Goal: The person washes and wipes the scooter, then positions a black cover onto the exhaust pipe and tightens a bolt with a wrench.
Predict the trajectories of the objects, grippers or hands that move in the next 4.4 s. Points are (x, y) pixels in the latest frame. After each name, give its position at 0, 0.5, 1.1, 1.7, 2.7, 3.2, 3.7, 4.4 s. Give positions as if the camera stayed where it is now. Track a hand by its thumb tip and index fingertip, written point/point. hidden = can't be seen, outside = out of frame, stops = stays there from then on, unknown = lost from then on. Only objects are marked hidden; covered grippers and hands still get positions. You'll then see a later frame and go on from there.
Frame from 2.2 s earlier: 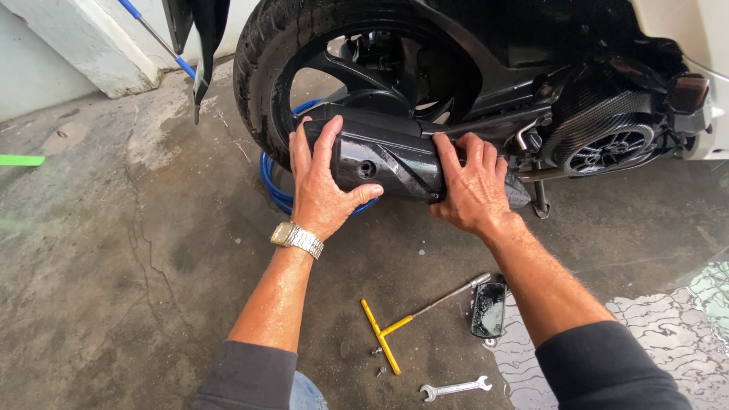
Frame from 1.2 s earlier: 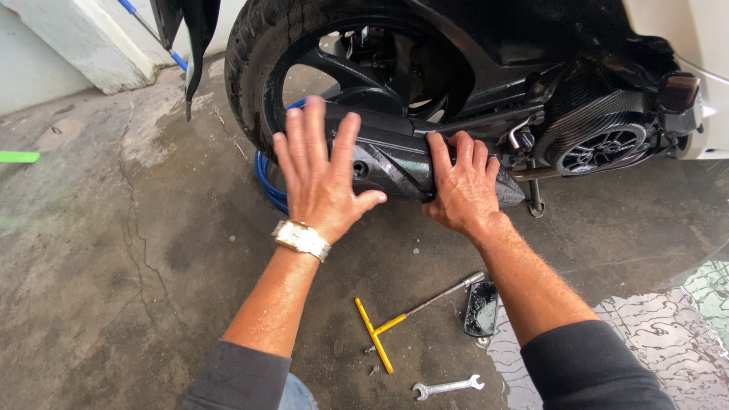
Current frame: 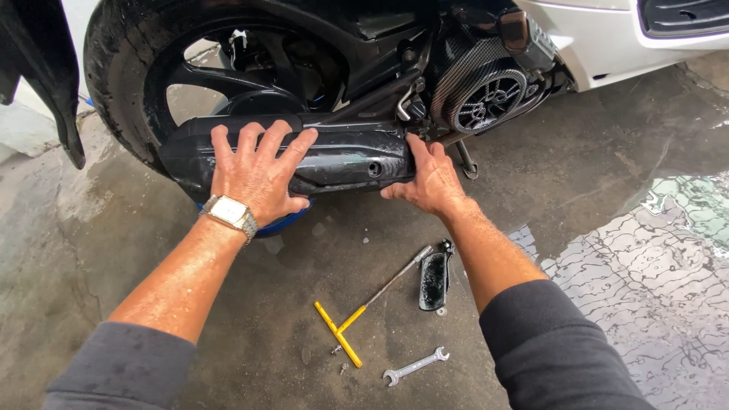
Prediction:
black exhaust cover: (319, 162) (311, 225) (305, 160) (306, 162) (316, 160) stops
left hand: (300, 205)/(310, 138) (301, 260)/(322, 198) (287, 202)/(309, 125) (292, 208)/(306, 131) (294, 209)/(324, 129) (294, 205)/(324, 130) (304, 204)/(325, 122) (303, 201)/(327, 124)
right hand: (382, 200)/(410, 136) (397, 249)/(411, 185) (376, 194)/(399, 129) (381, 190)/(399, 128) (386, 184)/(399, 125) (344, 198)/(363, 125) (334, 198)/(346, 124) (343, 208)/(370, 123)

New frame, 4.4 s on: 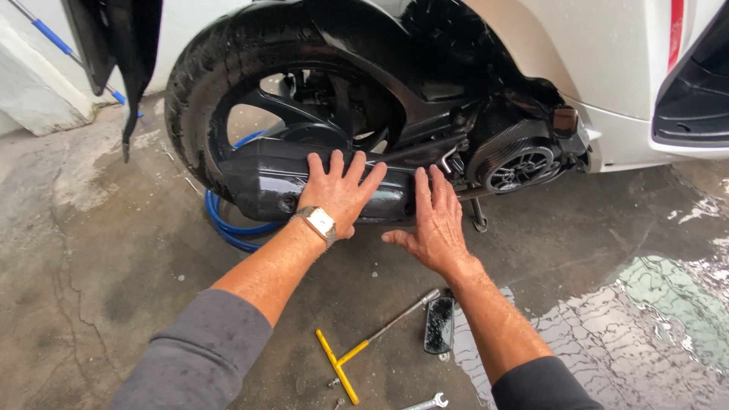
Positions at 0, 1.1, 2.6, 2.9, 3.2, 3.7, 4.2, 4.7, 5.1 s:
small metal bolt: (333, 383) (333, 383) hidden hidden hidden (408, 207) stops
right hand: (382, 241)/(420, 170) (397, 233)/(423, 181) (333, 396)/(327, 384) (342, 368)/(337, 364) (415, 235)/(419, 227) (407, 209)/(415, 207) (406, 213)/(413, 206) (408, 211)/(413, 211) (406, 211)/(411, 211)

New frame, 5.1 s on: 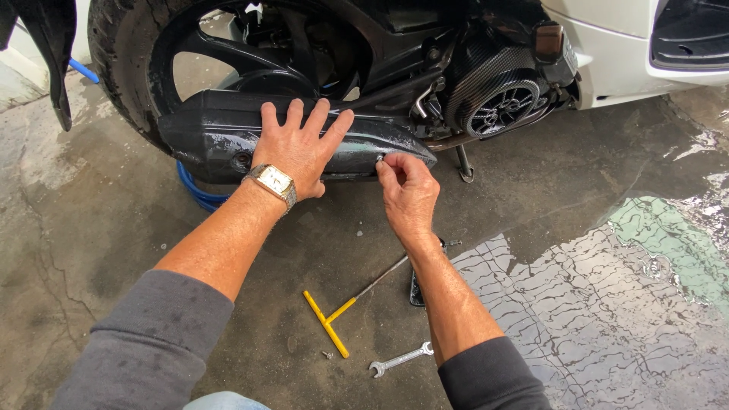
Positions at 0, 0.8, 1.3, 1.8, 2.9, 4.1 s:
silver open-end wrench: (402, 359) (402, 359) (402, 359) (402, 359) (394, 361) (402, 197)
right hand: (379, 164)/(384, 164) (382, 159)/(386, 168) (381, 164)/(386, 160) (381, 165)/(389, 173) (413, 355)/(406, 351) (409, 210)/(404, 202)

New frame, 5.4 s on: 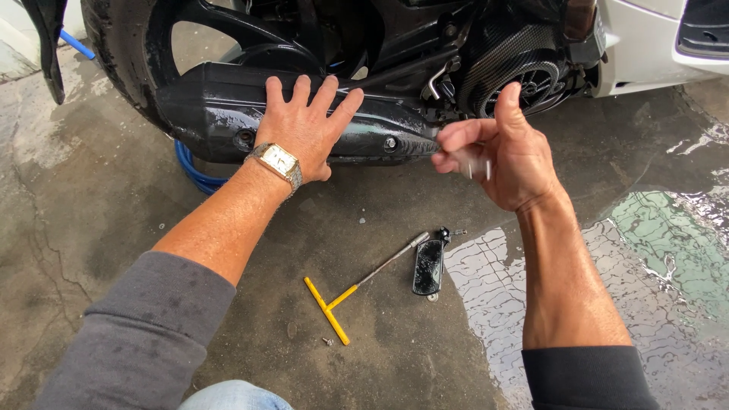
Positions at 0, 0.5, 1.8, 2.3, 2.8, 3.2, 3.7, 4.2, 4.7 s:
silver open-end wrench: (467, 163) (430, 156) (382, 183) (421, 154) (413, 148) (403, 167) (397, 193) (409, 141) (402, 148)
right hand: (493, 96)/(452, 138) (419, 158)/(421, 159) (398, 142)/(386, 161) (407, 153)/(408, 157) (394, 149)/(406, 152) (392, 146)/(392, 164) (407, 153)/(393, 167) (397, 151)/(409, 149) (397, 151)/(399, 140)

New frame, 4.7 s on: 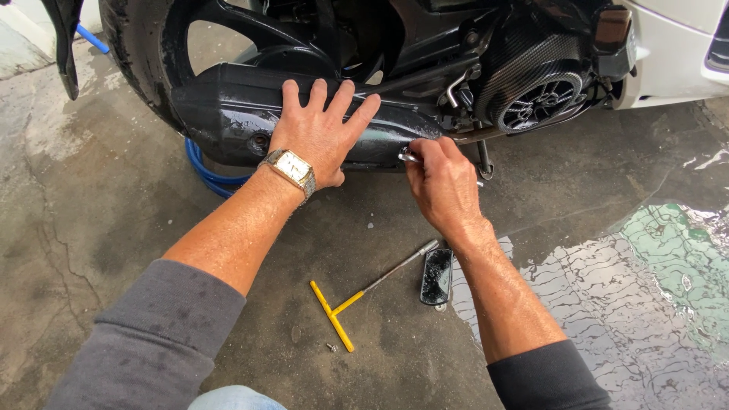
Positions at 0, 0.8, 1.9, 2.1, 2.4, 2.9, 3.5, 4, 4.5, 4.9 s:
silver open-end wrench: (417, 158) (413, 158) (419, 343) stops
yellow T-handle socket wrench: (366, 290) (366, 290) (366, 290) (363, 289) (366, 290) (384, 258) (528, 251) (533, 251) (515, 256) (508, 256)
right hand: (410, 160)/(413, 148) (408, 158)/(415, 153) (405, 298)/(397, 292) (393, 289)/(376, 281) (387, 284)/(383, 283) (403, 274)/(405, 265) (503, 216)/(515, 214) (482, 213)/(501, 209) (466, 215)/(477, 207) (458, 211)/(466, 201)

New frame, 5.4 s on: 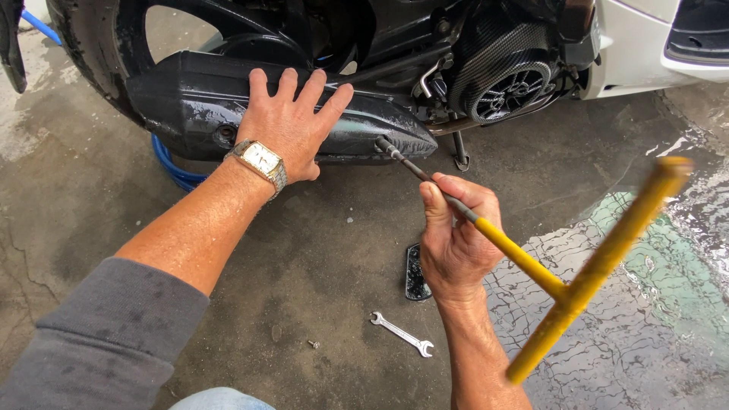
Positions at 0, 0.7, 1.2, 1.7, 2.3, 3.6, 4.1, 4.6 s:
yellow T-handle socket wrench: (473, 218) (490, 223) (488, 230) (481, 219) (484, 224) (469, 256) (463, 263) (475, 257)
right hand: (431, 187)/(443, 184) (428, 177)/(442, 183) (423, 182)/(436, 181) (411, 171)/(422, 168) (406, 168)/(417, 166) (382, 158)/(392, 147) (390, 151)/(382, 179) (381, 150)/(406, 162)

